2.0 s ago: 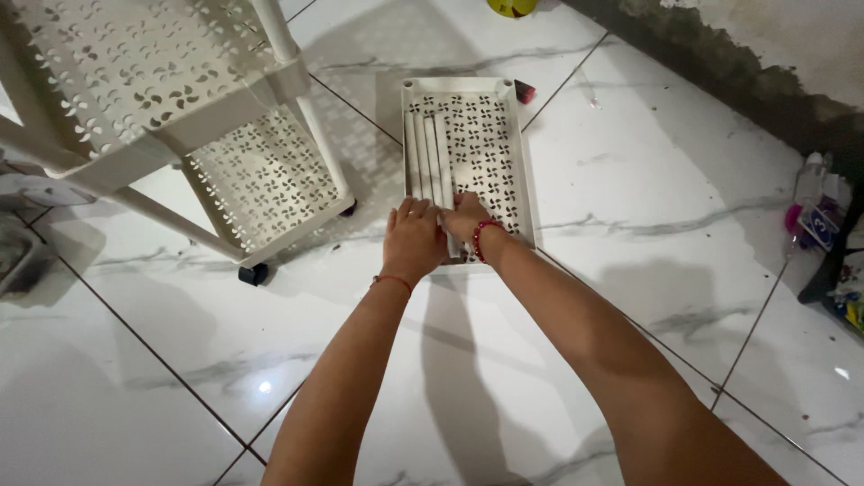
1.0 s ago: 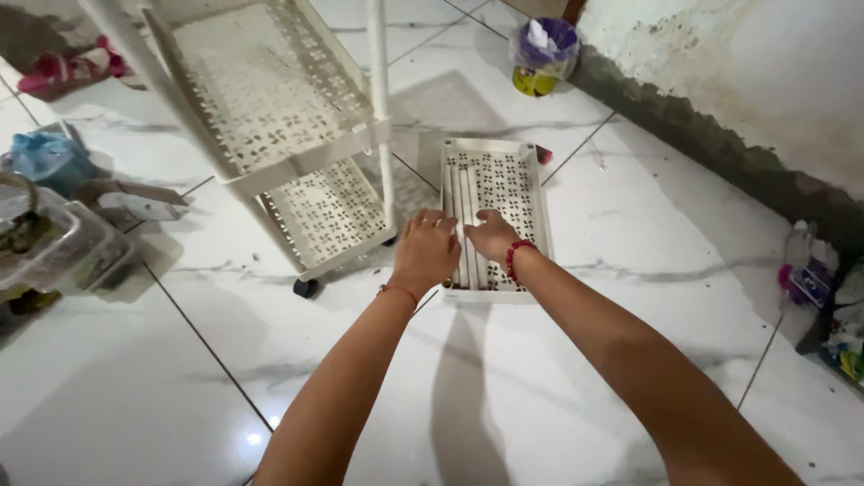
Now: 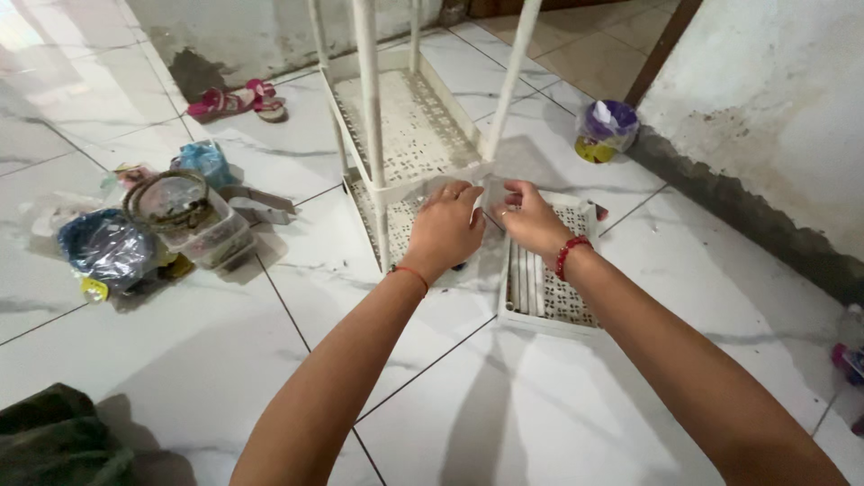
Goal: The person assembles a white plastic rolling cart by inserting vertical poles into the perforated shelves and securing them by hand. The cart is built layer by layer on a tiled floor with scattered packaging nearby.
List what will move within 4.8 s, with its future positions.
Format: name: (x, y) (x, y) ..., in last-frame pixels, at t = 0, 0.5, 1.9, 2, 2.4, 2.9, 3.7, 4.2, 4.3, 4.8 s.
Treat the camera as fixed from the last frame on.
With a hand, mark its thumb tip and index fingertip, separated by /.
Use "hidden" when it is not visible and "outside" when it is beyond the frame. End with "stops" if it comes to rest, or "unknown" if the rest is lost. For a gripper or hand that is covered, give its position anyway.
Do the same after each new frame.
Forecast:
white plastic rolling cart: (405, 128) (405, 128) (420, 131) (423, 126) (430, 132) (429, 125) (416, 121) (412, 123) (411, 123) (422, 128)
left hand: (477, 214)/(479, 192) (432, 169)/(435, 149) (406, 44)/(396, 29) (405, 28)/(401, 25) (415, 16)/(418, 37) (414, 21)/(413, 32) (401, 9)/(405, 35) (386, 5)/(395, 40) (396, 16)/(401, 47) (398, 4)/(396, 22)
right hand: (494, 207)/(507, 186) (456, 168)/(473, 139) (358, 13)/outside (356, 14)/outside outside outside outside outside outside outside

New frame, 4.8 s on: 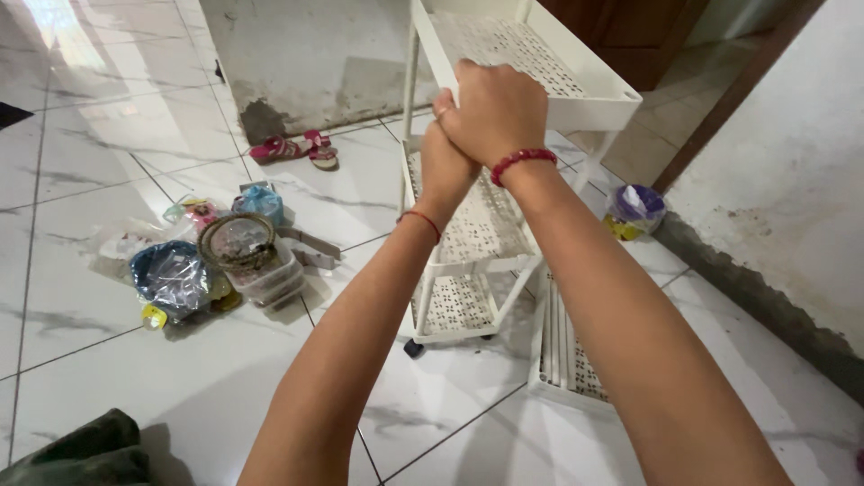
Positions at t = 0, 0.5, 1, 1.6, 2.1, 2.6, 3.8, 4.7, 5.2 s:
white plastic rolling cart: (479, 209) (480, 223) (480, 212) (476, 202) (469, 203) (463, 200) (475, 205) (464, 205) (481, 205)
left hand: (488, 120)/(480, 130) (497, 120)/(466, 108) (493, 121)/(455, 93) (486, 118)/(470, 113) (482, 113)/(476, 148) (480, 129)/(471, 157) (455, 178)/(429, 173) (401, 184)/(385, 168) (414, 194)/(397, 164)
right hand: (444, 95)/(466, 94) (447, 101)/(464, 96) (445, 101)/(466, 98) (450, 99)/(473, 102) (449, 98)/(471, 100) (458, 83)/(474, 98) (509, 123)/(519, 86) (562, 144)/(579, 103) (553, 151)/(575, 110)

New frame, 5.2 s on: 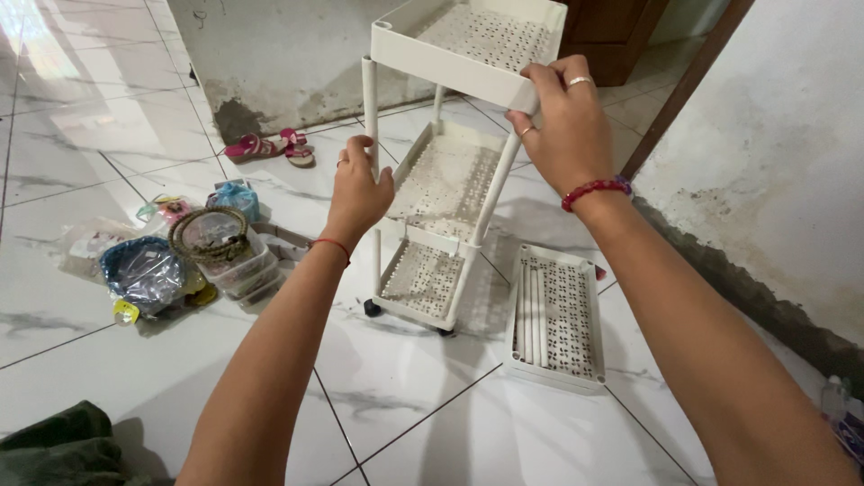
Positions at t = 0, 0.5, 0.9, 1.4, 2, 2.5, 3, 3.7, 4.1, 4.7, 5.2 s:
white plastic rolling cart: (448, 175) (454, 186) (467, 200) (474, 203) (454, 199) (426, 194) (411, 183) (408, 179) (409, 177) (389, 186) (424, 185)
left hand: (385, 171)/(368, 142) (399, 175)/(375, 145) (474, 186)/(453, 144) (472, 135)/(467, 123) (446, 127)/(444, 128) (409, 108)/(410, 118) (399, 100)/(400, 118) (404, 94)/(405, 109) (406, 101)/(410, 109) (382, 165)/(374, 150) (350, 82)/(344, 39)
right hand: (509, 116)/(526, 75) (484, 121)/(498, 86) (463, 119)/(478, 79) (451, 114)/(463, 73) (423, 125)/(428, 69) (365, 103)/(387, 68) (348, 88)/(381, 87) (357, 81)/(386, 83) (360, 78)/(383, 78) (355, 112)/(365, 48) (351, 124)/(403, 98)

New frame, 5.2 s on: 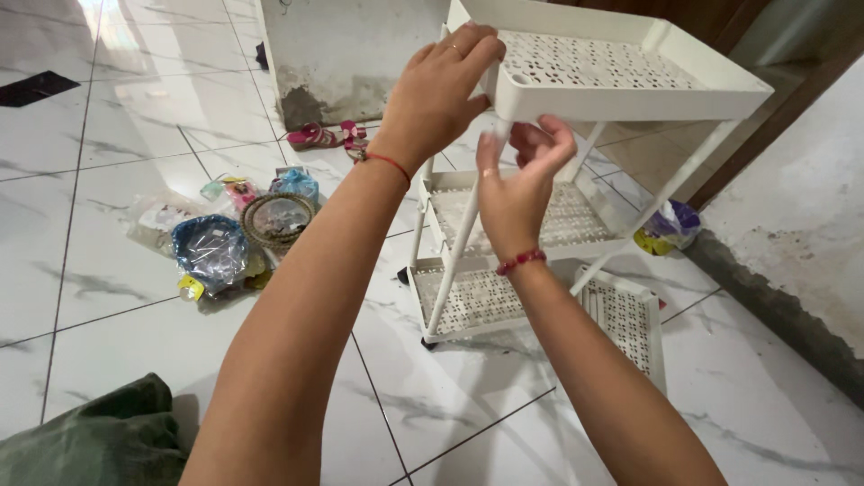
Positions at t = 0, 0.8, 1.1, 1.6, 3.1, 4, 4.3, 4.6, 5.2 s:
white plastic rolling cart: (547, 209) (550, 204) (554, 194) (558, 198) (568, 204) (577, 196) (578, 199) (523, 218) (539, 218)
left hand: (487, 96)/(497, 54) (500, 72)/(511, 53) (493, 70)/(510, 55) (492, 76)/(502, 66) (528, 102)/(544, 82) (516, 89)/(543, 84) (515, 78)/(534, 72) (508, 113)/(490, 52) (525, 146)/(538, 125)
right hand: (484, 139)/(541, 119) (501, 111)/(495, 129) (500, 116)/(494, 139) (491, 126)/(496, 146) (525, 127)/(519, 142) (521, 134)/(525, 158) (519, 134)/(520, 148) (509, 164)/(513, 156) (560, 157)/(569, 144)

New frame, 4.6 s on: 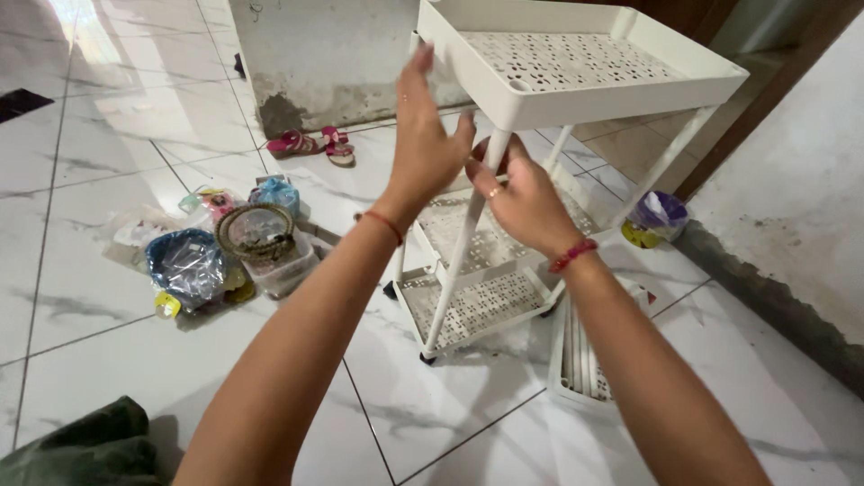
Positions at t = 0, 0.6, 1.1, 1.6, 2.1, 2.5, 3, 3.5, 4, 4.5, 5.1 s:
white plastic rolling cart: (493, 223) (509, 222) (516, 216) (511, 207) (505, 203) (505, 201) (501, 201) (502, 199) (508, 211) (530, 217) (544, 216)
left hand: (470, 112)/(443, 48) (487, 147)/(501, 124) (506, 135)/(488, 121) (497, 111)/(491, 127) (488, 107)/(481, 130) (492, 111)/(480, 126) (493, 104)/(490, 123) (499, 114)/(490, 138) (472, 150)/(461, 145) (481, 167)/(472, 126) (596, 166)/(644, 115)
right hand: (474, 167)/(479, 158) (524, 157)/(533, 143) (481, 120)/(523, 85) (455, 101)/(477, 86) (449, 95)/(473, 79) (449, 91)/(471, 80) (458, 92)/(480, 83) (474, 70)/(490, 67) (552, 122)/(564, 69) (583, 138)/(604, 64) (656, 133)/(688, 77)

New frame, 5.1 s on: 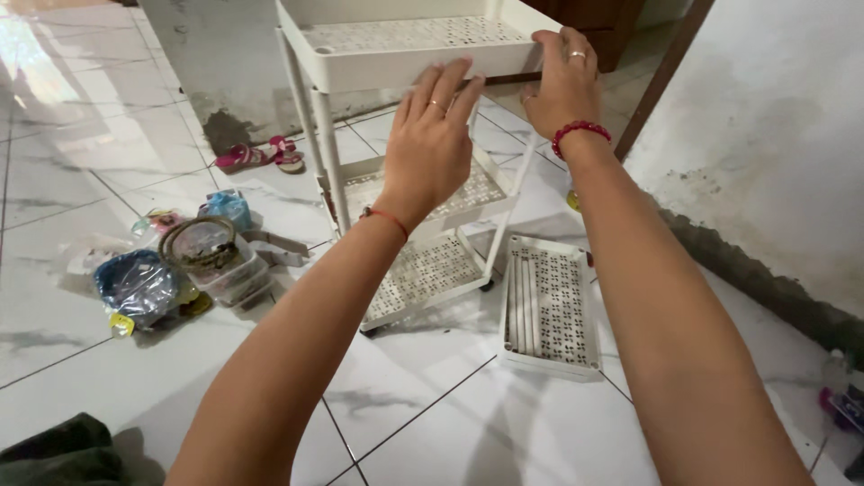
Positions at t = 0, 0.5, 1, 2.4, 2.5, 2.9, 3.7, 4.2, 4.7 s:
white plastic rolling cart: (432, 182) (439, 189) (449, 183) (434, 179) (430, 185) (403, 174) (388, 183) (395, 188) (385, 188)
left hand: (453, 128)/(476, 75) (456, 129)/(474, 56) (433, 117)/(447, 49) (429, 135)/(402, 86) (456, 146)/(432, 104) (460, 121)/(455, 112) (427, 110)/(421, 122) (407, 102)/(409, 105) (386, 90)/(370, 100)
right hand: (528, 95)/(541, 40) (539, 82)/(534, 44) (523, 98)/(527, 59) (459, 90)/(479, 70) (449, 93)/(466, 68) (409, 94)/(429, 74) (361, 93)/(386, 79) (347, 99)/(387, 83) (332, 78)/(362, 78)

